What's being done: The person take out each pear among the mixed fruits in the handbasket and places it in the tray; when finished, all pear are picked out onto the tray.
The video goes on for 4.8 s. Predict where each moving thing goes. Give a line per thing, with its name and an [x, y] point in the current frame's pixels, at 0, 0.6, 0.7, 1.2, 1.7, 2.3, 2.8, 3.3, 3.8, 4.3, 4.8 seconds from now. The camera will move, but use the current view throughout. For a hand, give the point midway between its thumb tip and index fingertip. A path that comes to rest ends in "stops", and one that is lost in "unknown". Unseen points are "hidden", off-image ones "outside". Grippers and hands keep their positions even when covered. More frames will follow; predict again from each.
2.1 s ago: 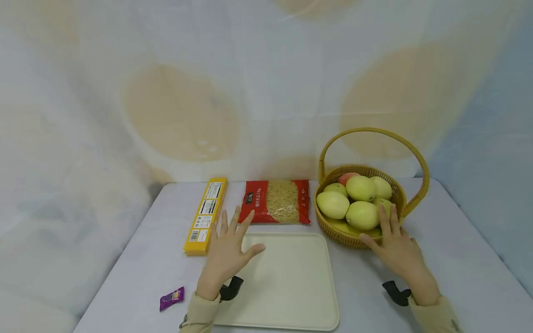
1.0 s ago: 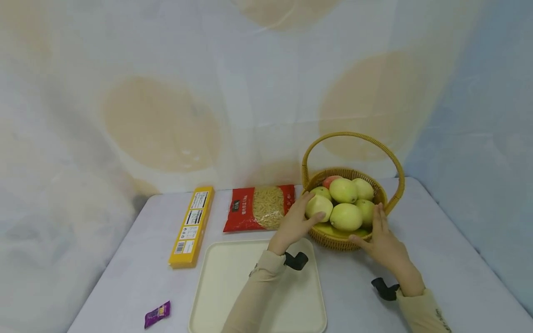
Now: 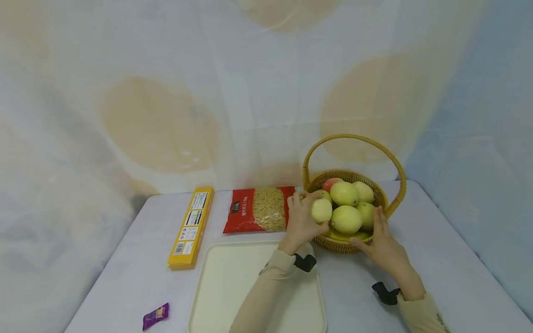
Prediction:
yellow-green pear: [321, 210] [288, 227] [286, 230] [298, 245] [303, 246] stops
yellow-green pear: [346, 219] [346, 219] [346, 219] [346, 219] [346, 219] [346, 219] [347, 220] [348, 219] [349, 220] [349, 216] [326, 214]
left hand: [324, 209] [294, 225] [293, 231] [299, 243] [305, 235] [337, 217] [353, 217] [354, 218] [354, 220] [354, 215] [331, 212]

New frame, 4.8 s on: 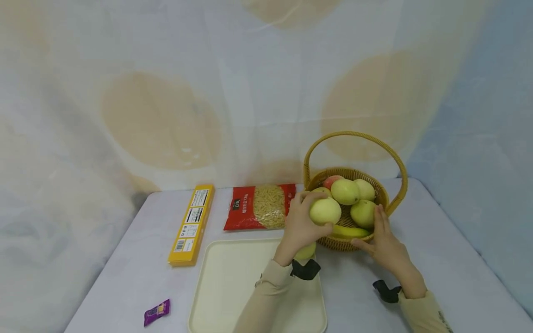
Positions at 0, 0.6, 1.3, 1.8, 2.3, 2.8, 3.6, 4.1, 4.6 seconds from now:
yellow-green pear: [325, 212] [276, 222] [274, 245] stops
left hand: [330, 210] [282, 220] [277, 237] [277, 227] [300, 201] [328, 188] [355, 190] [357, 193] [353, 198]

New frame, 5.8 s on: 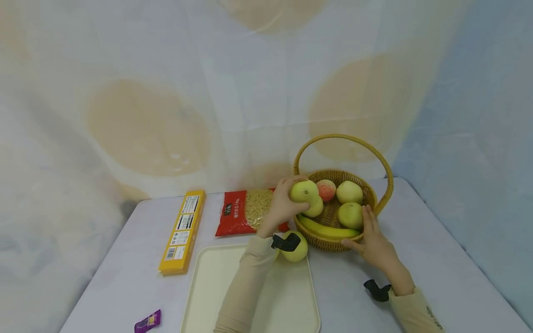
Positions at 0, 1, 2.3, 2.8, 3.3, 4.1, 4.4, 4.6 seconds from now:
yellow-green pear: [305, 193] [238, 237] [236, 251] stops
left hand: [309, 191] [242, 234] [260, 213] [303, 190] [318, 192] [325, 198] [327, 200] [325, 194]

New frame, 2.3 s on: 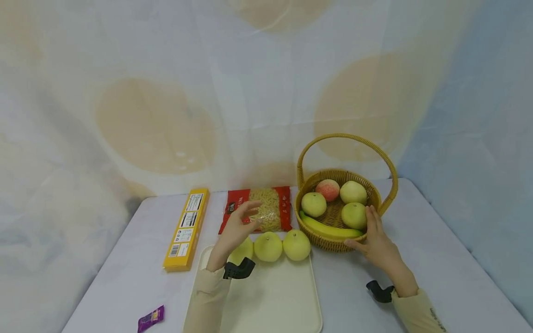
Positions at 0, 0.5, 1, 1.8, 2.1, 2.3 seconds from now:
yellow-green pear: [313, 204] [313, 204] [316, 205] [323, 209] [324, 209] [323, 202]
left hand: [264, 212] [306, 190] [321, 191] [328, 198] [331, 200] [329, 193]

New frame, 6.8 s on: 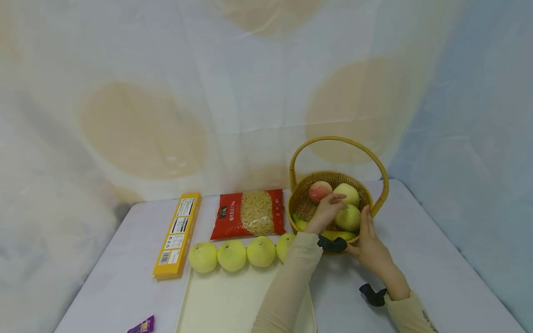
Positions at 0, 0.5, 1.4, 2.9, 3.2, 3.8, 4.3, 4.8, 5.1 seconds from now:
yellow-green pear: [348, 217] [348, 217] [337, 211] [294, 275] [294, 277] [294, 280] stops
left hand: [348, 200] [352, 209] [341, 203] [298, 268] [298, 272] [298, 275] [294, 259] [301, 211] [324, 186]

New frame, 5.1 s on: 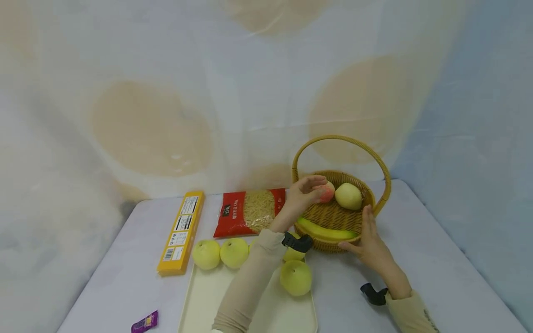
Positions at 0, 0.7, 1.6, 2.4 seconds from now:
yellow-green pear: [348, 196] [349, 196] [353, 209] [342, 193]
left hand: [326, 185] [342, 178] [360, 201] [349, 185]

